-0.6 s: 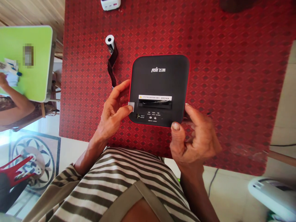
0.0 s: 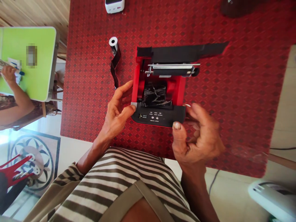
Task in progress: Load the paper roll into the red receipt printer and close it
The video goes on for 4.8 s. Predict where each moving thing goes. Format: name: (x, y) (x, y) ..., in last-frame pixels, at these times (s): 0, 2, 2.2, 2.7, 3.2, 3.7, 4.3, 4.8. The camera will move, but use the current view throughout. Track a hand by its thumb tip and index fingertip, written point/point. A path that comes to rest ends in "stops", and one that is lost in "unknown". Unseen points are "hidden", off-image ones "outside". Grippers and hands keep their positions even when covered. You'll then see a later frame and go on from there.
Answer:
red and black receipt printer: (161, 88) (161, 81) (160, 81) (161, 81) (160, 81) (162, 81) (162, 79) (161, 78)
paper roll with crinkled black wrap: (155, 94) (271, 55) (196, 76) (187, 83) stops
paper roll with smooth black wrap: (187, 106) (187, 106) (187, 106) (187, 106) (188, 107) (223, 131) (158, 90) (157, 89)
left hand: (137, 108)/(135, 82) (133, 107)/(132, 82) (132, 106)/(131, 82) (131, 106)/(132, 82) (130, 109)/(132, 82) (133, 109)/(132, 82) (136, 109)/(135, 84) (136, 110)/(135, 85)
right hand: (171, 123)/(197, 100) (241, 66)/(246, 53) (182, 79)/(190, 76) (182, 95)/(183, 82) (172, 108)/(178, 103) (199, 141)/(195, 115) (159, 93)/(151, 92) (149, 86)/(146, 86)

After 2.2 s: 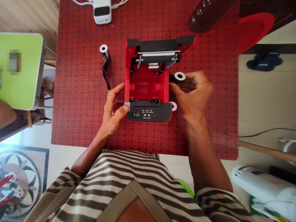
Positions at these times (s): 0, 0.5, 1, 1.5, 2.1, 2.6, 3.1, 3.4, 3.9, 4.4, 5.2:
red and black receipt printer: (149, 83) (150, 83) (149, 83) (150, 83) (150, 81) (150, 80) (150, 80) (150, 80) (150, 82) (148, 81) (150, 92)
paper roll with crinkled black wrap: (178, 78) (172, 85) stops
paper roll with smooth black wrap: (173, 107) (173, 107) (175, 105) (201, 119) (148, 91) (148, 91) (148, 91) (147, 91) (143, 93) (144, 93) hidden
left hand: (126, 107)/(124, 85) (125, 107)/(124, 85) (124, 109)/(124, 85) (127, 109)/(125, 85) (130, 109)/(127, 87) (130, 110)/(128, 88) (129, 111)/(127, 88) (130, 110)/(127, 88) (130, 109)/(126, 87) (119, 66)/(121, 47) (129, 98)/(126, 74)
right hand: (167, 82)/(173, 79) (169, 95)/(168, 84) (161, 107)/(166, 102) (185, 130)/(180, 109) (149, 93)/(142, 93) (139, 88)/(137, 88) (138, 89)/(139, 92) (141, 91)/(139, 93) (151, 100)/(137, 100) (155, 107)/(141, 111) (156, 111)/(147, 108)

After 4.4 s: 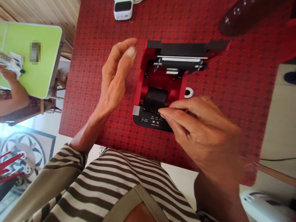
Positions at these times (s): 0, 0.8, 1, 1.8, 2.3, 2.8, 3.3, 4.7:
red and black receipt printer: (163, 86) (163, 97) (162, 99) (162, 99) (164, 98) (163, 96) (164, 88) (164, 87)
left hand: (135, 68)/(139, 46) (139, 101)/(140, 75) (139, 99)/(141, 75) (136, 112)/(136, 82) (135, 109)/(136, 83) (138, 112)/(137, 83) (135, 113)/(136, 82) (136, 114)/(134, 85)
right hand: (166, 115)/(150, 116) (166, 119)/(157, 115) (169, 120)/(173, 105) (173, 122)/(186, 106) (173, 122)/(205, 100) (176, 125)/(181, 103) (184, 104)/(175, 95) unknown

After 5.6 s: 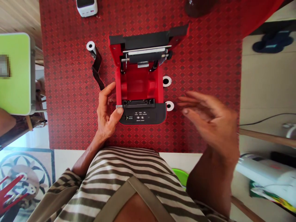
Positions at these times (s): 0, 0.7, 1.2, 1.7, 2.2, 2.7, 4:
paper roll with crinkled black wrap: (166, 81) (201, 71) (148, 100) (137, 93) (133, 94) (138, 90) (136, 91)
right hand: (175, 108)/(178, 93) (182, 84)/(191, 74) (145, 113)/(149, 93) (139, 97)/(135, 93) (142, 94)/(137, 100) (141, 90)/(141, 96) (149, 109)/(140, 111)

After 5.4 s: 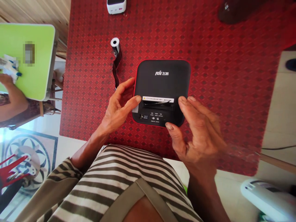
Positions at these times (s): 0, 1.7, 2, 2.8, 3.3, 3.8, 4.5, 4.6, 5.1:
red and black receipt printer: (161, 93) (165, 82) (163, 80) stops
paper roll with crinkled black wrap: hidden (156, 93) (155, 93) (178, 87) (197, 83) (191, 86) stops
paper roll with smooth black wrap: hidden hidden hidden (188, 111) (188, 111) (188, 111) (240, 118) (227, 114) (200, 114)
left hand: (140, 100)/(138, 79) (136, 112)/(134, 87) (137, 113)/(136, 88) (135, 112)/(133, 87) (133, 111)/(135, 87) (134, 112)/(136, 86) (130, 111)/(133, 88) (129, 116)/(130, 88) (165, 137)/(148, 126)
right hand: (167, 122)/(183, 96) (165, 88)/(154, 89) (155, 94)/(149, 94) unknown

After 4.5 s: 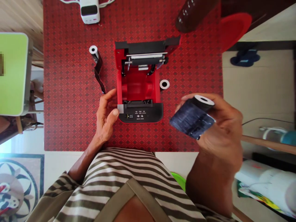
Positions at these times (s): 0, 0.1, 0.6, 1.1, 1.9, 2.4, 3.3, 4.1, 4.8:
red and black receipt printer: (140, 83) (140, 82) (140, 82) (140, 82) (140, 82) (140, 82) (140, 92) (142, 94) (143, 93)
paper roll with smooth black wrap: (200, 106) (190, 105) (169, 106) (157, 100) (139, 91) (135, 96) (135, 95) hidden hidden
left hand: (116, 113)/(117, 91) (116, 118)/(114, 92) (147, 131)/(133, 124) (144, 139)/(142, 141) (132, 130)/(134, 126) (129, 128)/(131, 124) (122, 54)/(122, 43) (127, 96)/(121, 79) (123, 109)/(119, 90)
right hand: (180, 114)/(183, 99) (171, 115)/(178, 100) (147, 120)/(162, 98) (150, 102)/(149, 90) (139, 93)/(134, 94) (140, 94)/(129, 94) (151, 110)/(134, 109) (153, 113)/(154, 87) unknown

